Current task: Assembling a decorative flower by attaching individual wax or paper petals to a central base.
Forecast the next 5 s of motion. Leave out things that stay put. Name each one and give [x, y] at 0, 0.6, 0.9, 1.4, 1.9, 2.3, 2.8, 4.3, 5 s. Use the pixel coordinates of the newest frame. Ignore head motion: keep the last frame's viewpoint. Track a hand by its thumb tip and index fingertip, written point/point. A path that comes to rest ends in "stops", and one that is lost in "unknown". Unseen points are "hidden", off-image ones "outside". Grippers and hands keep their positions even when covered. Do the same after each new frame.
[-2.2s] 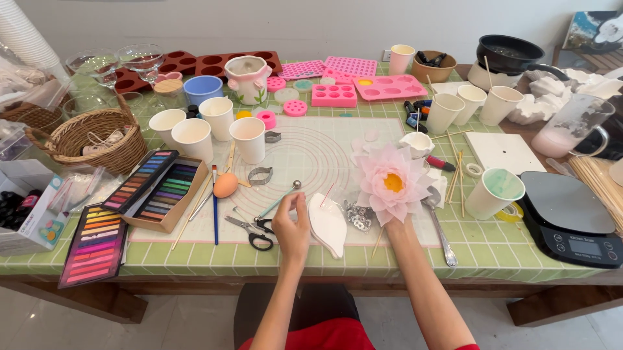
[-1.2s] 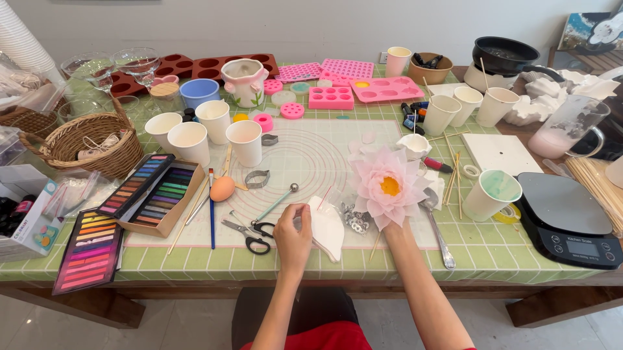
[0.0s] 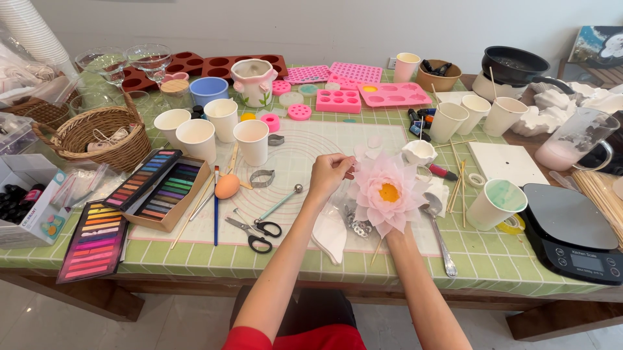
left hand: [353, 158]/[356, 164] [356, 161]/[358, 163] [353, 161]/[356, 162] [353, 156]/[355, 160] [387, 152]/[382, 156] [382, 153]/[379, 155] [381, 151]/[378, 155] [363, 133]/[361, 141] [365, 154]/[365, 164]

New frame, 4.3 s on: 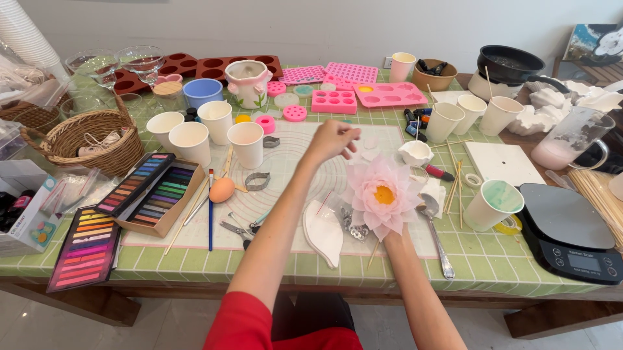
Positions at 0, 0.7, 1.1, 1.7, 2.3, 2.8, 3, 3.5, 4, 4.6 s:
pink lotus flower with yellow center: [383, 195] [388, 196] [402, 198] [395, 210] [395, 209] [393, 208] [393, 208] [393, 206] [395, 202] [397, 203]
left hand: [359, 132]/[357, 139] [361, 153]/[360, 163] [351, 151]/[352, 153] [408, 159]/[407, 162] [401, 160]/[398, 162] [398, 161]/[395, 162] [398, 161]/[395, 163] [396, 156]/[396, 159] [377, 160]/[377, 163] [365, 164]/[368, 165]
right hand: [394, 190]/[378, 182] [397, 192]/[385, 182] [404, 202]/[401, 188] [408, 203]/[392, 189] [404, 199]/[389, 189] [403, 198]/[391, 189] [404, 199]/[391, 188] [404, 200]/[390, 189] [401, 202]/[394, 187] [401, 199]/[395, 187]

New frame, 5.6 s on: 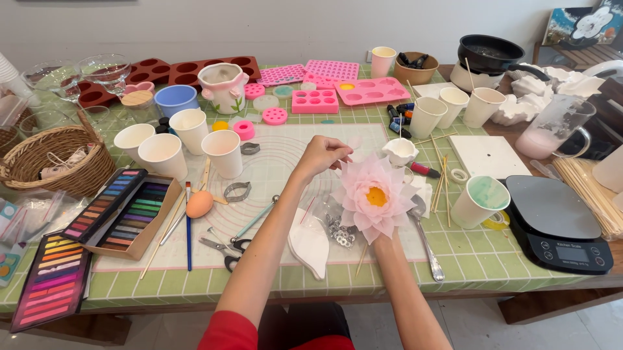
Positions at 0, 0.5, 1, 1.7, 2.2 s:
pink lotus flower with yellow center: [375, 196] [376, 196] [399, 200] [395, 205] [385, 197]
left hand: [349, 150]/[351, 153] [370, 147]/[368, 152] [333, 151]/[333, 154] [336, 166]/[332, 162] [334, 183]/[334, 174]
right hand: [384, 193]/[372, 182] [386, 194]/[373, 183] [398, 208]/[397, 193] [393, 212]/[395, 195] [388, 199]/[383, 183]

